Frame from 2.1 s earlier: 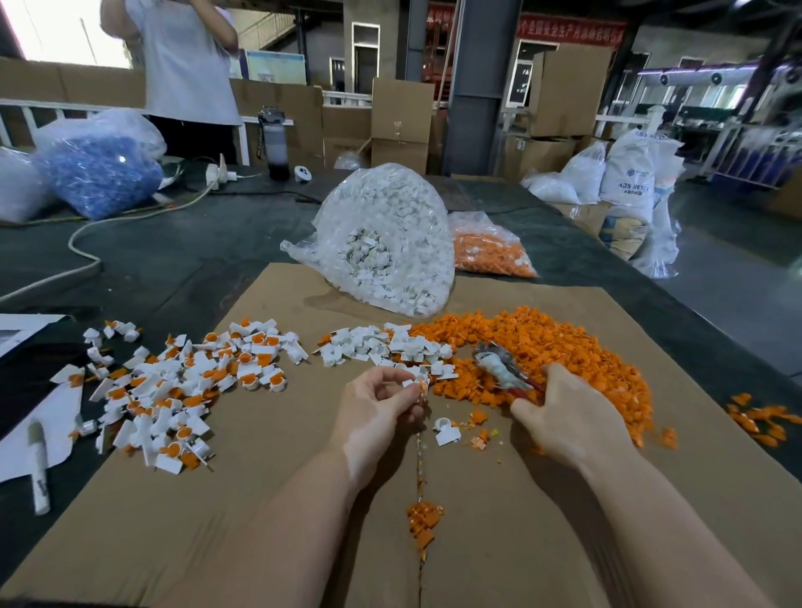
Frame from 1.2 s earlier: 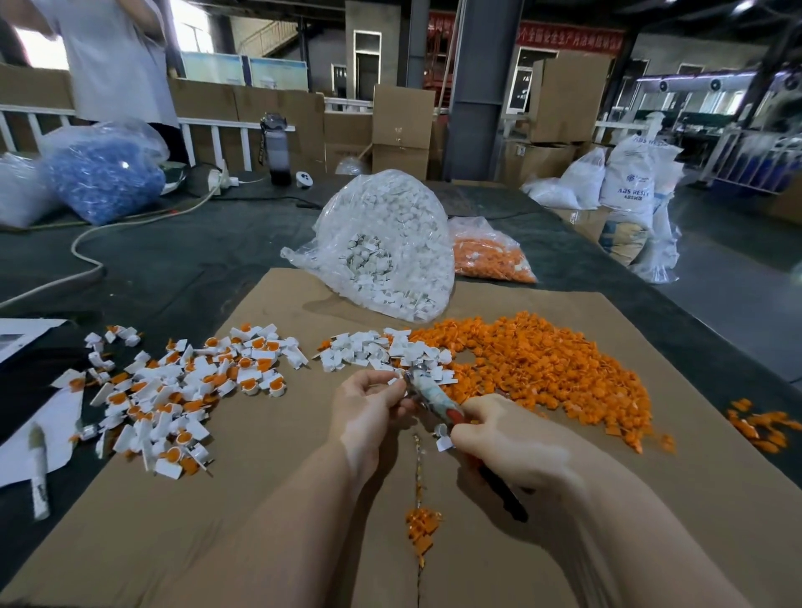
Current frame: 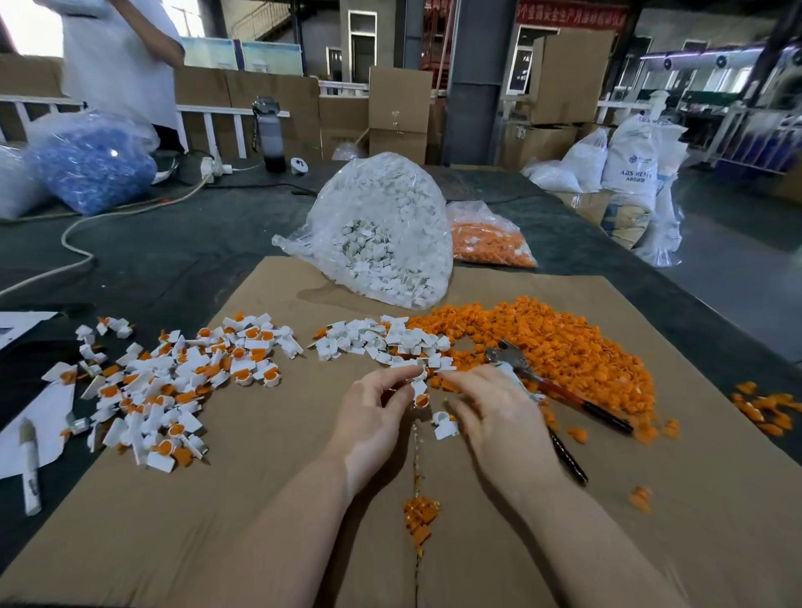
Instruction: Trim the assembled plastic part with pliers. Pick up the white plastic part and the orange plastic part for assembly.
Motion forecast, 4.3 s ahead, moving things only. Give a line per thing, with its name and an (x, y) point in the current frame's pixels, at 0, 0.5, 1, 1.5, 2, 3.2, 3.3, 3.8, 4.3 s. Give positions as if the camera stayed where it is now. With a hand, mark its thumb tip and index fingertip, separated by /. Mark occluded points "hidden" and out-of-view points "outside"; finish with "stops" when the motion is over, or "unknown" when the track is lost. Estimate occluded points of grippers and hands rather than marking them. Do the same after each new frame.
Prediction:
assembled white and orange part: (420, 391) (411, 383) (275, 366) (265, 377) stops
white plastic part: hidden hidden (390, 392) (395, 387) (420, 400) (418, 402) (418, 400) (434, 402) (418, 388)
orange plastic part: hidden hidden hidden hidden hidden (459, 397) (456, 396) (449, 390) (435, 395)
left hand: (408, 381)/(425, 362) (417, 393)/(423, 370) (277, 368)/(281, 347) (398, 378)/(390, 362) (413, 389)/(418, 381) (421, 396)/(420, 375) (423, 396)/(420, 370) (436, 398)/(445, 382) (416, 390)/(418, 384)
right hand: (451, 396)/(440, 367) (470, 389)/(463, 382) (503, 404)/(486, 385) (471, 398)/(462, 390) (464, 389)/(451, 375) (461, 388)/(457, 389) (460, 388)/(453, 389) (457, 387)/(445, 390) (442, 394)/(440, 402)

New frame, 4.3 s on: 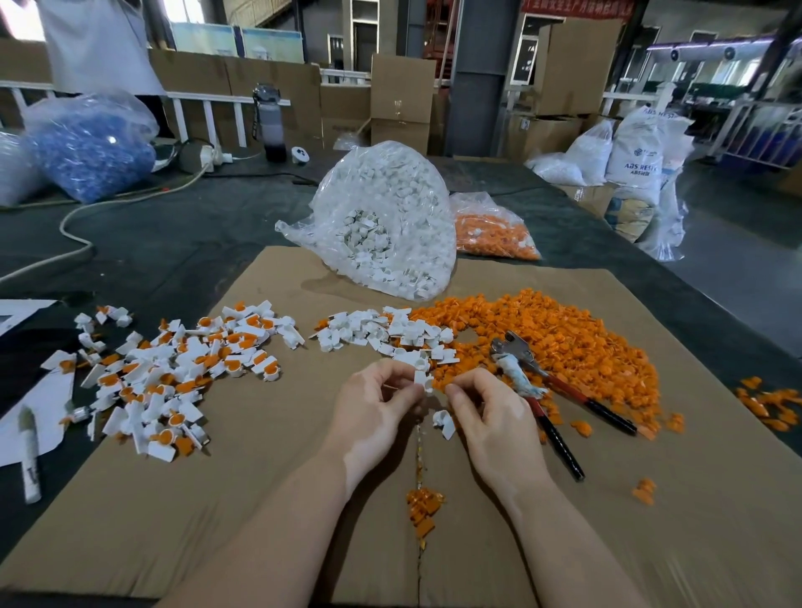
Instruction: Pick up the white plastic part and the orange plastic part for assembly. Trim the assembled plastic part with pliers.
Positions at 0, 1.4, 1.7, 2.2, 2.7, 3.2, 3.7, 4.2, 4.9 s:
red and black pliers: (539, 385) (539, 385) (519, 350) (531, 376) (458, 390) (454, 393) (496, 375) (504, 355) (530, 379)
white plastic part: (421, 380) (422, 386) (424, 383) (417, 375) (405, 359) (401, 360) (408, 364) (418, 375) (424, 387)
orange plastic part: (439, 387) hidden (429, 387) (424, 379) (417, 376) (410, 372) (404, 369) (421, 384) hidden
left hand: (420, 382)/(422, 375) (430, 390)/(432, 378) (428, 385)/(425, 375) (421, 378)/(420, 368) (413, 367)/(411, 357) (406, 368)/(405, 358) (403, 367)/(408, 350) (409, 366)/(416, 341) (416, 387)/(429, 355)
right hand: (446, 386)/(444, 394) (434, 394)/(424, 373) (496, 363)/(507, 346) (523, 382)/(556, 377) (453, 396)/(473, 422) (437, 393)/(465, 415) (476, 375)/(505, 379) (477, 375)/(492, 347) (433, 398)/(430, 395)

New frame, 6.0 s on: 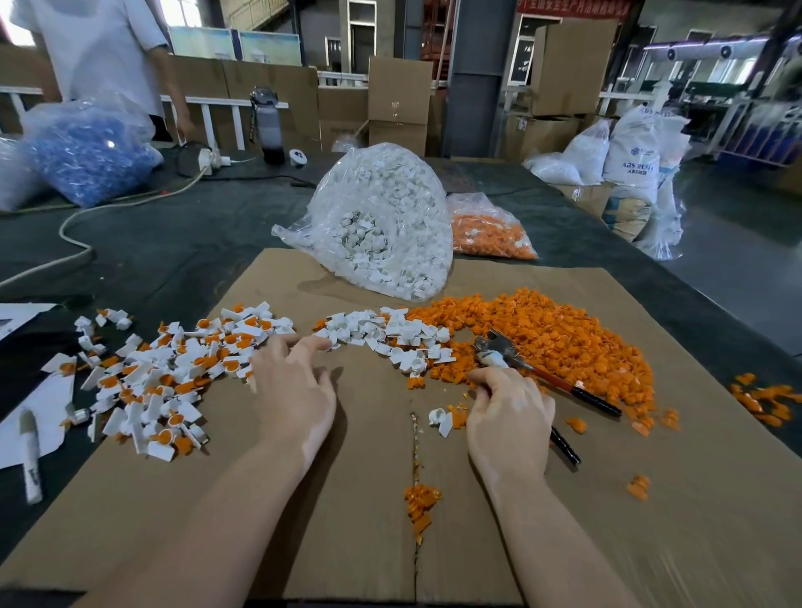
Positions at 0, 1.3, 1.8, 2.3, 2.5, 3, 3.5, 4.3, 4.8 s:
red and black pliers: (524, 370) (524, 370) (524, 370) (524, 370) (524, 370) (524, 370) (524, 370) (467, 374) (459, 391)
white plastic part: hidden (414, 385) (419, 383) (420, 388) (415, 383) (416, 387) (414, 378) (408, 364) (401, 358)
orange plastic part: hidden (449, 388) (431, 386) (430, 390) (427, 390) (425, 391) (424, 383) (412, 366) hidden
left hand: (324, 363)/(326, 337) (425, 381)/(427, 370) (424, 385)/(422, 380) (423, 393)/(424, 392) (416, 387)/(420, 385) (417, 383)/(425, 380) (421, 381)/(416, 377) (412, 365)/(409, 363) (406, 364)/(406, 363)
right hand: (487, 388)/(470, 371) (451, 393)/(446, 387) (433, 388)/(434, 393) (432, 395)/(443, 411) (424, 396)/(434, 403) (425, 393)/(417, 372) (457, 369)/(465, 347) (461, 378)/(477, 397) (454, 406)/(460, 431)

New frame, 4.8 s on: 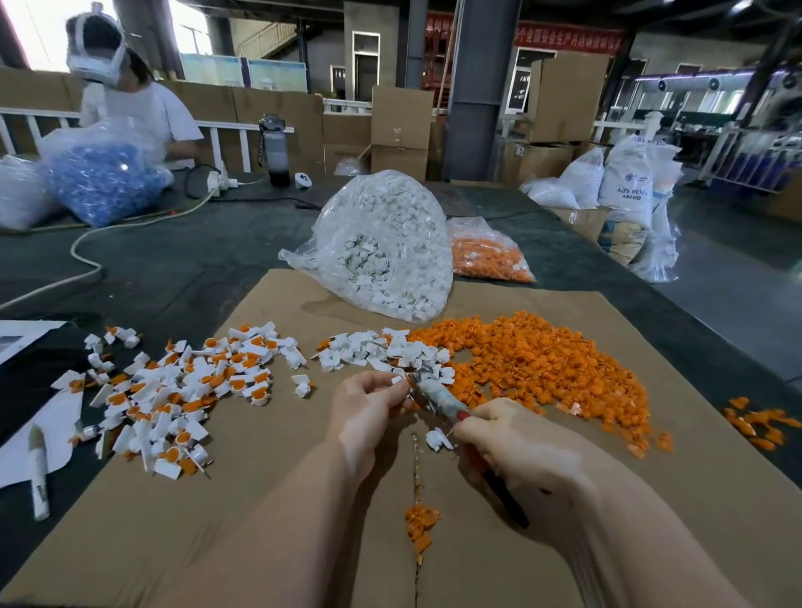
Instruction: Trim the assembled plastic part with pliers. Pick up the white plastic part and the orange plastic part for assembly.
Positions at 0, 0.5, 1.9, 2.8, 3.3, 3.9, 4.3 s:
red and black pliers: (459, 412) (454, 419) (516, 395) stops
white plastic part: (402, 379) (401, 382) (414, 409) (423, 409) (375, 397) (325, 383) (325, 383)
orange plastic part: hidden hidden hidden (422, 415) (371, 403) (316, 389) (316, 389)
left hand: (407, 385)/(408, 383) (405, 386)/(407, 385) (430, 418)/(434, 389) (426, 415)/(433, 385) (320, 387)/(330, 368) (405, 401)/(414, 394) (444, 428)/(450, 411)
right hand: (454, 427)/(459, 452) (438, 421)/(454, 435) (426, 417)/(421, 410) (442, 406)/(433, 398) (489, 401)/(475, 385) (478, 399)/(476, 373) (466, 401)/(466, 388)

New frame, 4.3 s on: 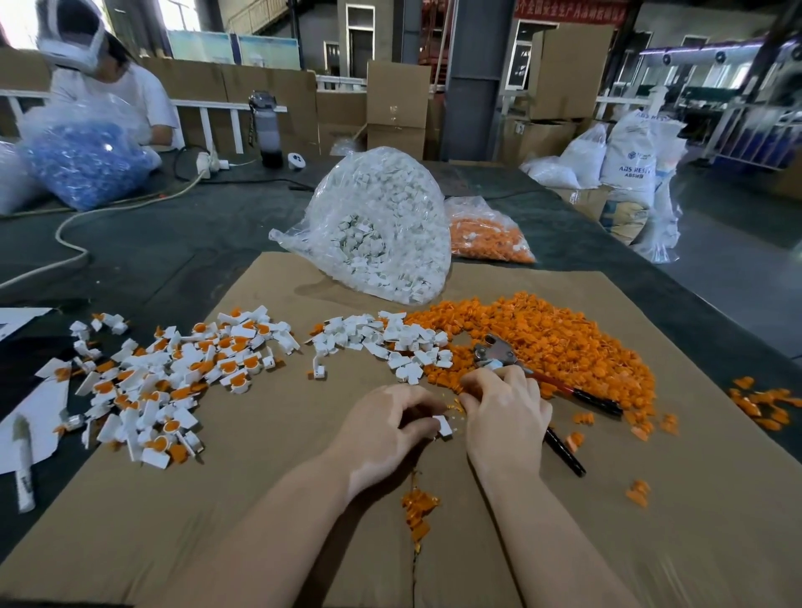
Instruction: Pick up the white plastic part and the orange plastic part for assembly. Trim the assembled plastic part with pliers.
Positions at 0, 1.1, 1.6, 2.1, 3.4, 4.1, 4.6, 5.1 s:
red and black pliers: (521, 369) (521, 369) (521, 369) (521, 369) (516, 376) (460, 376) (435, 394) (431, 393)
white plastic part: (442, 426) (415, 383) (420, 395) (412, 389) (411, 379) (402, 371) (388, 362) (388, 363)
orange plastic part: hidden (427, 392) (428, 400) (422, 392) (420, 385) (409, 376) hidden hidden
left hand: (442, 413)/(449, 395) (413, 388)/(416, 382) (418, 401)/(420, 391) (413, 396)/(420, 381) (413, 383)/(413, 375) (404, 370)/(402, 366) (390, 364)/(390, 359) (389, 364)/(389, 361)
right hand: (465, 385)/(465, 372) (433, 394)/(429, 389) (431, 402)/(431, 399) (425, 394)/(415, 372) (510, 378)/(533, 352) (456, 376)/(471, 400) (433, 400)/(452, 424) (417, 391)/(440, 416)

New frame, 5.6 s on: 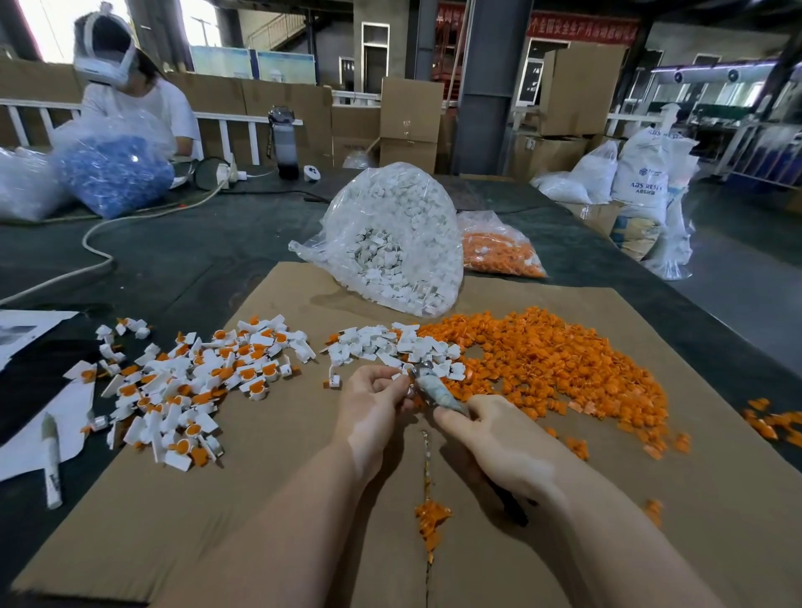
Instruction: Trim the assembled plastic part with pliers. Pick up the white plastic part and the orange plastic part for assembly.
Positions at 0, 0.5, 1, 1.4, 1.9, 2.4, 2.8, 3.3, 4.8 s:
red and black pliers: (451, 405) (450, 408) (509, 402) (523, 396) stops
white plastic part: (403, 374) (404, 375) (429, 395) (431, 394) (437, 408) (379, 403) (336, 399) (287, 395) (287, 395)
left hand: (404, 375)/(404, 371) (401, 376)/(400, 374) (420, 381)/(437, 370) (424, 390)/(437, 373) (452, 416)/(456, 390) (373, 378)/(379, 364) (319, 369)/(324, 352) (410, 383)/(424, 367) (434, 399)/(436, 389)
right hand: (429, 403)/(454, 432) (428, 408)/(455, 431) (483, 410)/(525, 388) (441, 414)/(438, 408) (445, 412)/(444, 412) (474, 425)/(468, 390) (466, 422)/(463, 402) (434, 426)/(418, 411) (461, 397)/(455, 392)

